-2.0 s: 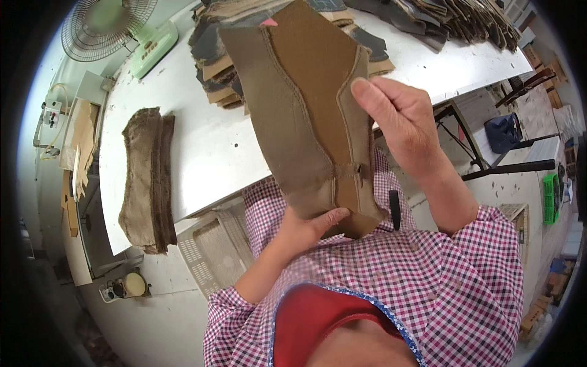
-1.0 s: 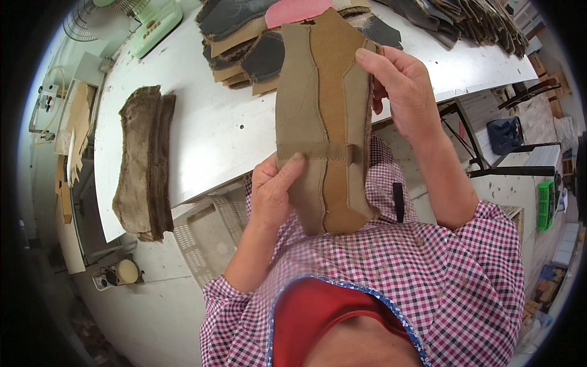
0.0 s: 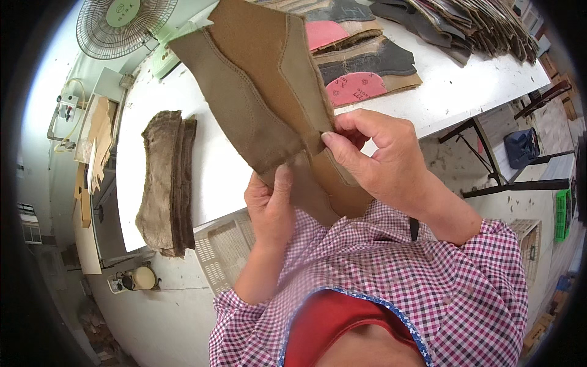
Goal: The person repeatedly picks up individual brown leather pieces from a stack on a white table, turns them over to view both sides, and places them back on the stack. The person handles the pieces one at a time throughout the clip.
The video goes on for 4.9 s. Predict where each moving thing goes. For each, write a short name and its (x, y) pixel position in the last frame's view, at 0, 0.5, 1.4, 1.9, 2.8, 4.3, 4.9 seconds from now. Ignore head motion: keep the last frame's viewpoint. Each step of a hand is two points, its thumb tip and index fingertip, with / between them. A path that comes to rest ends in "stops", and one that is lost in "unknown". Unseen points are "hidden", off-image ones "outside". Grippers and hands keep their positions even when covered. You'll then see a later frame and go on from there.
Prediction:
brown fur-lined leather piece: (280, 115) (316, 173) (329, 222) (315, 215) (334, 116) (306, 165) (306, 151)
left hand: (281, 171)/(283, 151) (278, 198)/(267, 182) (308, 213)/(308, 209) (286, 205)/(283, 202) (275, 127)/(281, 121) (252, 176)/(243, 184) (244, 145)/(241, 153)
right hand: (332, 139)/(340, 135) (356, 169)/(358, 162) (358, 208)/(368, 199) (376, 193)/(386, 185) (356, 122)/(347, 113) (316, 187)/(298, 158) (312, 178)/(303, 161)

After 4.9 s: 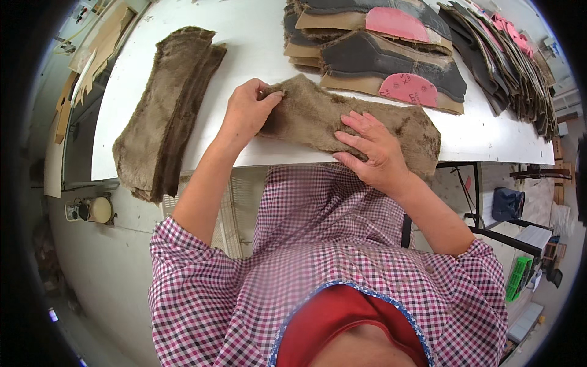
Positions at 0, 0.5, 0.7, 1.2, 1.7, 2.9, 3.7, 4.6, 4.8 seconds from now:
brown fur-lined leather piece: (347, 127) (349, 123) (348, 124) (348, 132) (340, 136) (350, 129) (354, 134) (368, 133) (367, 139)
left hand: (279, 95)/(270, 101) (286, 99)/(273, 110) (283, 98)/(276, 107) (274, 115)/(262, 120) (259, 100)/(257, 109) (340, 166)/(350, 152) (283, 107)/(279, 111) (344, 116)/(349, 92) (363, 131)/(363, 102)
right hand: (343, 156)/(341, 135) (359, 109)/(361, 115) (353, 121)/(356, 125) (335, 156)/(338, 130) (367, 131)/(374, 133) (377, 123)/(381, 125) (374, 165)/(371, 159) (337, 149)/(344, 110) (368, 153)/(378, 113)

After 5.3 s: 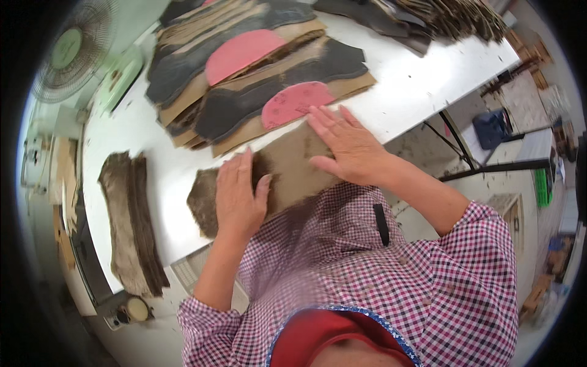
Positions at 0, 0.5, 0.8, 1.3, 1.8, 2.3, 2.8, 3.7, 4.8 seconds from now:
brown fur-lined leather piece: (283, 170) (117, 190) (131, 213) (128, 223) stops
brown fur-lined leather piece with printed pink patch: (286, 94) (286, 94) (286, 94) (306, 81) (351, 124) (230, 160) (264, 186) (249, 193) (256, 199)
left hand: (264, 178)/(250, 149) (97, 192)/(104, 203) (111, 195)/(98, 193) (270, 134)/(266, 130) (254, 139)/(293, 131) (231, 172)/(252, 144) (236, 218)/(253, 204) (249, 235)/(264, 193) (256, 249)/(260, 202)
right hand: (315, 160)/(315, 116) (349, 121)/(352, 104) (343, 112)/(340, 102) (302, 78)/(298, 90) (375, 144)/(359, 124) (273, 229)/(269, 168) (309, 165)/(302, 168) (297, 199)/(297, 185) (306, 204)/(310, 203)

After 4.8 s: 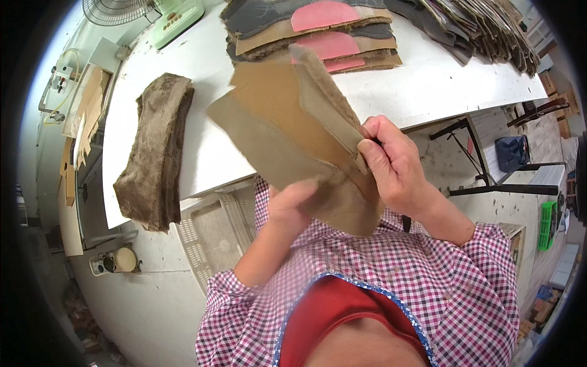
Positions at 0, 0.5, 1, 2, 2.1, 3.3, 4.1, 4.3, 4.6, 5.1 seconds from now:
brown fur-lined leather piece with printed pink patch: (303, 142) (305, 152) (303, 154) (287, 152) (287, 152) (304, 162) (326, 118) (331, 106) (326, 141) (309, 130)
left hand: (298, 185)/(309, 144) (244, 126)/(267, 104) (234, 146)/(253, 117) (239, 161)/(264, 120) (240, 162)/(265, 121) (278, 165)/(299, 136) (276, 164)/(310, 137) (337, 201)/(349, 166) (338, 195)/(344, 162) (322, 198)/(323, 150)
right hand: (362, 146)/(366, 146) (356, 149)/(362, 155) (344, 84)/(320, 85) (337, 160)/(339, 144) (339, 160)/(341, 145) (338, 156)/(346, 150) (367, 60)/(362, 78) (368, 32)/(350, 33) (356, 115)/(333, 125) (348, 117)/(338, 120)

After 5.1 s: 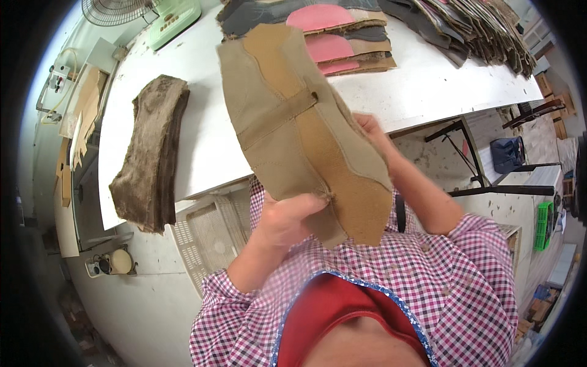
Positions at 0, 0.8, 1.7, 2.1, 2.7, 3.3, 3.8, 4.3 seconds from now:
brown fur-lined leather piece with printed pink patch: (303, 133) (280, 128) (274, 111) (277, 109) (294, 109) (332, 111) (351, 116) (314, 94)
left hand: (315, 202)/(317, 154) (295, 184)/(298, 144) (321, 171)/(311, 147) (327, 175)/(312, 147) (346, 181)/(335, 161) (364, 192)/(357, 170) (357, 189)/(351, 163) (289, 141)/(294, 139)
right hand: (342, 120)/(332, 123) (350, 167)/(356, 150) (347, 167)/(351, 157) (348, 161)/(352, 152) (358, 141)/(367, 144) (370, 79)/(374, 93) (396, 38)/(390, 56) (409, 37)/(389, 39)

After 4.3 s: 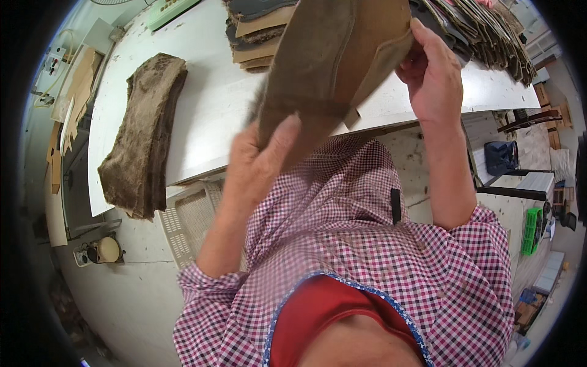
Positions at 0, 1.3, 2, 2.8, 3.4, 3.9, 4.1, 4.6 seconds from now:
brown fur-lined leather piece with printed pink patch: (330, 73) (328, 116) (349, 112) (327, 116) (140, 114) (133, 126) stops
brown leather piece with plain pink patch: (261, 13) (261, 13) (261, 13) (261, 13) (261, 13) outside outside (419, 35)
left hand: (295, 122)/(299, 121) (250, 109)/(245, 112) (258, 102)/(257, 70) (332, 100)/(316, 89) (125, 116)/(119, 117) outside (340, 64)/(349, 55) (314, 44)/(313, 25)
right hand: (427, 30)/(408, 30) (327, 130)/(318, 105) (298, 147)/(301, 102) (383, 96)/(388, 73) (409, 82)/(402, 78) outside/(336, 2) (348, 4)/(339, 8) (442, 49)/(433, 40)

